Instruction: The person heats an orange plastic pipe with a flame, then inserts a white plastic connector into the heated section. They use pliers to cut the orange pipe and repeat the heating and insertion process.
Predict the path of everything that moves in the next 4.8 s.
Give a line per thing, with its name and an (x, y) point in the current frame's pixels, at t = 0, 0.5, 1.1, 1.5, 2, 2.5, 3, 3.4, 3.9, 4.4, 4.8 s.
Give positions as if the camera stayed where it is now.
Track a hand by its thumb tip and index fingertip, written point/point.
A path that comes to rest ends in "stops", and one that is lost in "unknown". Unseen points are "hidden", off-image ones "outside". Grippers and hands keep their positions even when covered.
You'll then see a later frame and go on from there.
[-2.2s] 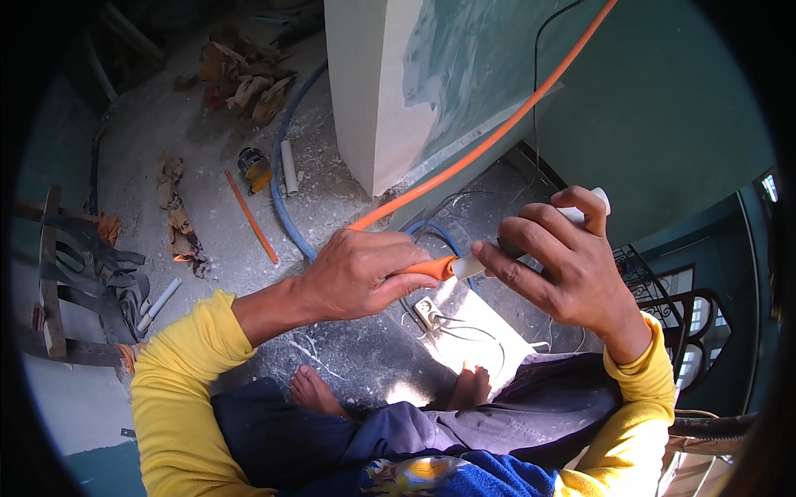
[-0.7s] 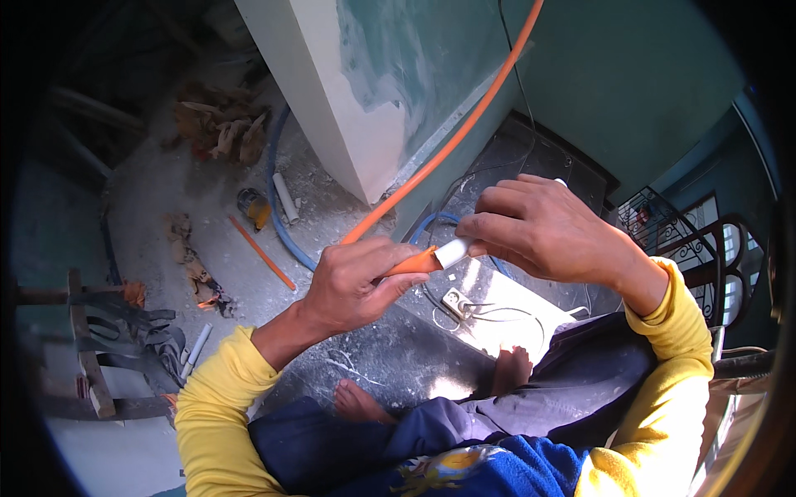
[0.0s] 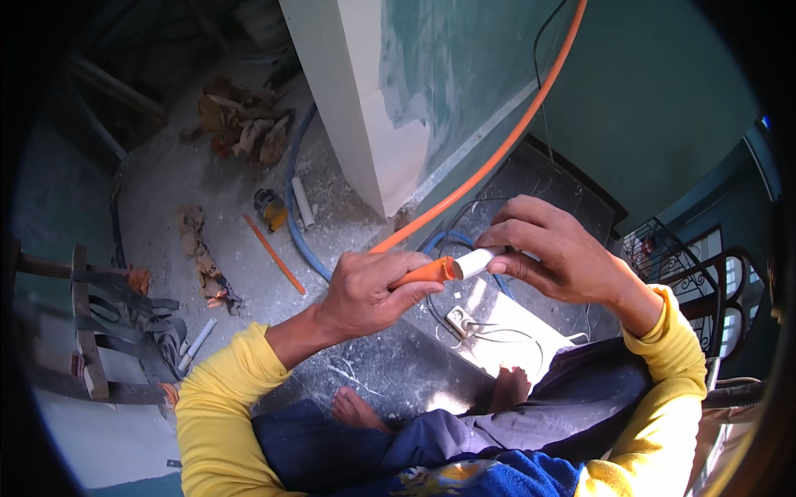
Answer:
long orange plastic pipe: (473, 181) (485, 180) (487, 184) (463, 169) (476, 178) (466, 154) (456, 155) (480, 132) (492, 140) (460, 147) (470, 161)
white plastic pipe connector: (500, 251) (522, 225) (530, 223) (523, 226) (515, 239) (492, 253) (490, 257) (498, 250) (502, 252) (494, 263) (502, 293)
left hand: (436, 291)/(432, 266) (434, 295)/(413, 262) (438, 294)/(418, 269) (439, 293)/(421, 266) (441, 289)/(425, 264) (438, 283)/(421, 256) (439, 282)/(423, 256) (451, 280)/(434, 261) (460, 284)/(434, 263) (442, 286)/(423, 273) (428, 286)/(411, 275)
right hand: (494, 272)/(486, 247) (512, 261)/(491, 248) (508, 268)/(490, 263) (503, 271)/(477, 261) (494, 268)/(496, 246) (487, 271)/(481, 247) (487, 255)/(479, 255) (489, 256)/(491, 245) (493, 250)/(496, 251) (485, 274)/(480, 257) (489, 324)/(477, 283)

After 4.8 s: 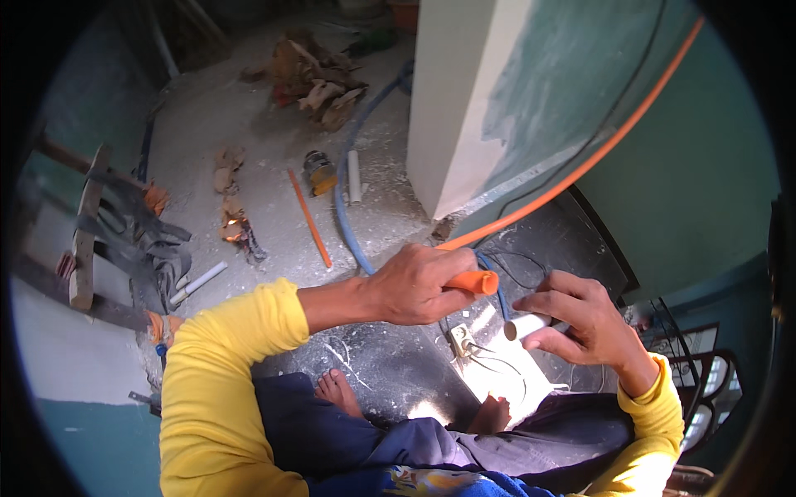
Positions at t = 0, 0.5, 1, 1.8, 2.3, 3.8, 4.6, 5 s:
long orange plastic pipe: (547, 196) (540, 199) (487, 280) (482, 391) (347, 400) (344, 417) hidden hidden
white plastic pipe connector: (542, 323) (548, 294) (421, 326) (304, 343) (323, 358) stops
blue box with panda picture: (206, 474) (206, 474) (206, 474) (206, 474) (206, 474) (206, 474) outside outside
left hand: (472, 297)/(460, 282) (470, 303)/(459, 285) (569, 199)/(567, 179) (327, 366)/(334, 382) (355, 396)/(361, 414) (351, 408)/(354, 419) (352, 411)/(355, 418) (354, 416)/(355, 420)
right hand: (523, 348)/(523, 307) (535, 315)/(534, 285) (560, 198)/(551, 196) (310, 351)/(304, 338) (235, 442)/(187, 416) (235, 455)/(186, 413) outside outside

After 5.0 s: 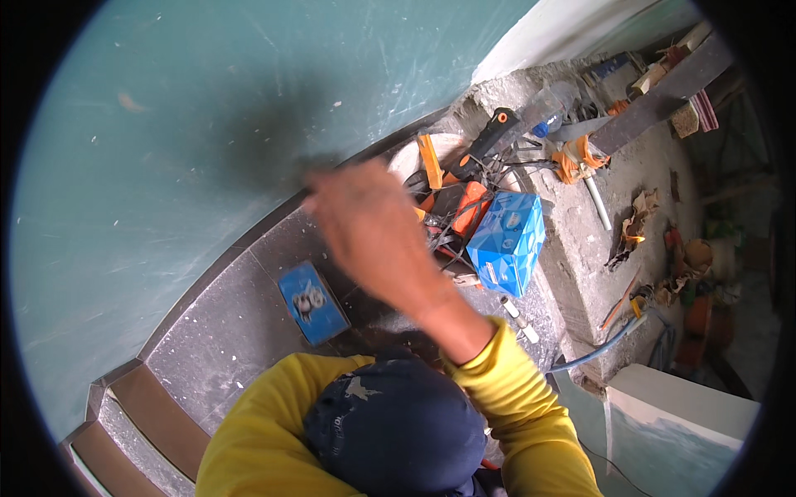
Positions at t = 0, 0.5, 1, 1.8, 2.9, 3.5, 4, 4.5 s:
long orange plastic pipe: hidden (491, 464) (499, 464) (594, 467) (639, 468) (645, 446) (638, 441) (631, 436)
yellow-handled cutting pliers: (419, 214) (395, 200) (488, 121) (632, 371) (595, 477) (599, 476) (597, 469) (591, 462)
left hand: (487, 371)/(478, 371) (500, 369)/(489, 371) (502, 372)/(489, 374) (637, 383)/(624, 368) (625, 447)/(631, 432) (609, 441)/(621, 434) (607, 427)/(619, 419) (585, 435)/(593, 418)
right hand: (316, 221)/(323, 192) (375, 200)/(371, 189) (551, 98)/(542, 78) (619, 426)/(626, 426) (568, 496)/(605, 489) outside/(613, 485) (584, 489)/(598, 482) (576, 483)/(603, 474)

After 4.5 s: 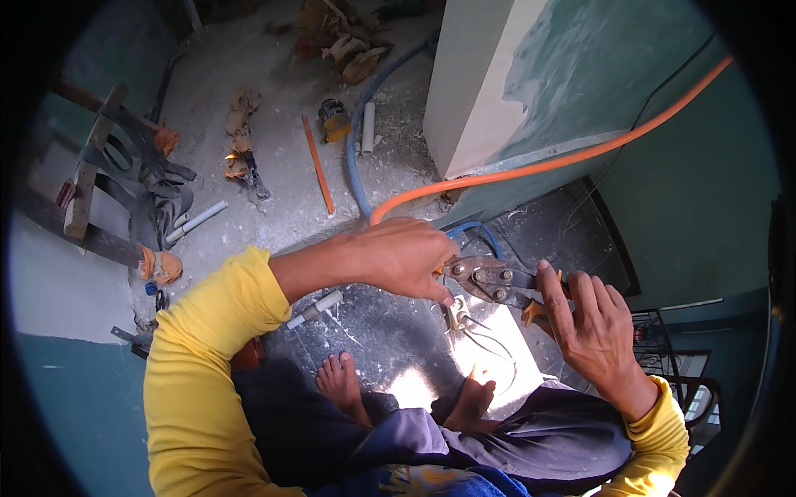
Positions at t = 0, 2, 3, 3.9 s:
yellow-handled cutting pliers: (510, 286) (498, 312) (495, 299) (489, 266)
left hand: (444, 292)/(423, 270) (436, 263)/(429, 259) (428, 247)/(425, 243) (387, 175)/(413, 190)
right hand: (543, 315)/(549, 266) (518, 324)/(510, 324) (536, 291)/(509, 309) (512, 310)/(517, 265)

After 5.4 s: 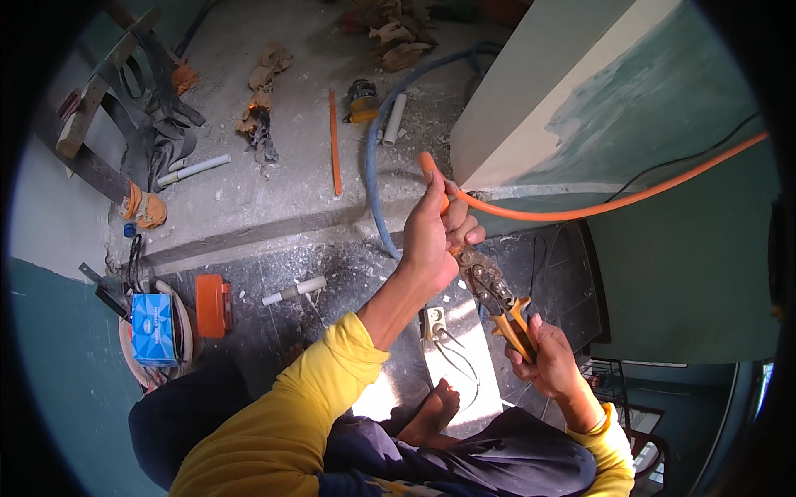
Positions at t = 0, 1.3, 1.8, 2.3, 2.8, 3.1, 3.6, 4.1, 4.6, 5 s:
long orange plastic pipe: (560, 216) (560, 217) (569, 222) (564, 235) (543, 216) (521, 231) (509, 225) (507, 219) (507, 216) (472, 256)
yellow-handled cutting pliers: (500, 302) (496, 303) (508, 307) (521, 304) (525, 315) (507, 342) (459, 360) (373, 346) (376, 332) (376, 332)
left hand: (427, 168)/(453, 192) (434, 172)/(468, 196) (449, 183)/(486, 205) (440, 302)/(460, 261) (451, 303)/(459, 274) (436, 312)/(445, 294) (414, 260)/(416, 249) (399, 279)/(398, 253) (405, 303)/(416, 275) (393, 286)/(391, 259)
right hand: (537, 313)/(502, 333) (514, 338)/(515, 315) (504, 349)/(525, 318) (537, 343)/(553, 304) (541, 363)/(554, 319) (521, 385)/(524, 352) (473, 392)/(481, 365) (398, 346)/(402, 334) (436, 293)/(414, 264) (480, 261)/(475, 249)

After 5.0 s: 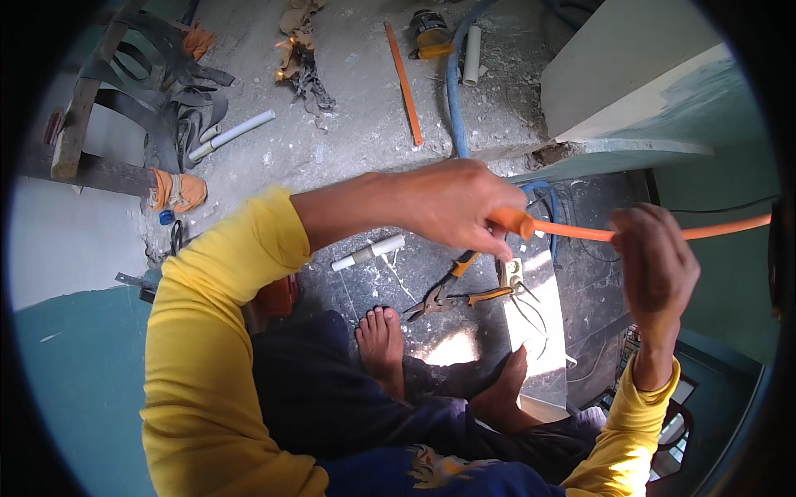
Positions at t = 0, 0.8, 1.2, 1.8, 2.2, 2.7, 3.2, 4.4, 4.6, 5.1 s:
long orange plastic pipe: (591, 234) (627, 187) (668, 187) (674, 218) (661, 186) (667, 201) (699, 229) (684, 193) (676, 186) (675, 189)
white plastic pipe connector: (368, 252) (428, 300) (643, 280) (668, 291) (654, 291) (647, 280) (648, 284) (647, 283) (640, 282) (626, 278)
left hand: (502, 261)/(498, 228) (504, 225)/(482, 195) (573, 280)/(569, 243) (579, 298)/(563, 256) (577, 286)/(569, 252) (572, 281)/(571, 246) (582, 279)/(596, 240) (583, 268)/(595, 239) (569, 254)/(565, 231) (557, 238)/(564, 220)
right hand: (602, 243)/(600, 231) (448, 312)/(430, 284) (625, 301)/(638, 260) (651, 310)/(646, 280) (642, 302)/(646, 274) (629, 292)/(638, 265) (630, 296)/(643, 264) (624, 297)/(636, 269) (619, 291)/(635, 265) (605, 291)/(613, 259)

